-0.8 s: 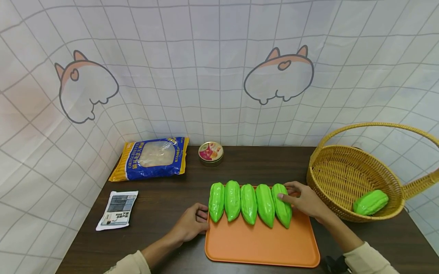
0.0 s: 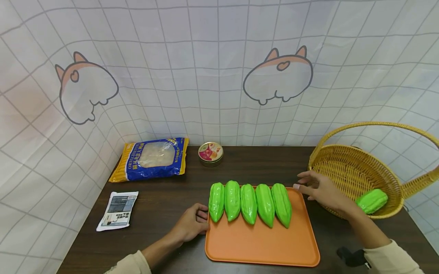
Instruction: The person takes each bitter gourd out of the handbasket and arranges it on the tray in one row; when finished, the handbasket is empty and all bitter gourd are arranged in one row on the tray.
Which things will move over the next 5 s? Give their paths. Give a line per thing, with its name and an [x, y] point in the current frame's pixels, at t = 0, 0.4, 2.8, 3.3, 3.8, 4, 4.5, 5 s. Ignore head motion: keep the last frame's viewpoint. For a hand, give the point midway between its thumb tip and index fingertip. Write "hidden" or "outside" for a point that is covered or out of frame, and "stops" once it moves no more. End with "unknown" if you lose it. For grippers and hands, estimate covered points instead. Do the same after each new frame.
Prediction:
green bitter gourd: [372, 202] [372, 202] hidden [363, 196] [361, 195] [358, 191] [352, 185] [349, 181]
right hand: [292, 180] [313, 172] unknown

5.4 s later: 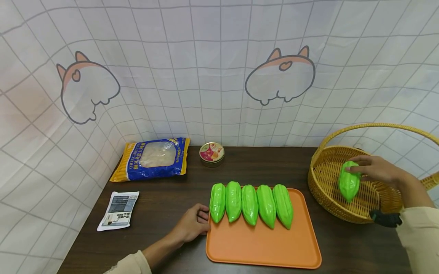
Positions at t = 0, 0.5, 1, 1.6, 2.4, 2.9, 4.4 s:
green bitter gourd: [349, 181] [348, 182] [348, 186] [335, 194] [311, 203] [300, 209] [301, 215]
right hand: [342, 163] [341, 164] [342, 167] [327, 173] [304, 183] [291, 189] [296, 201]

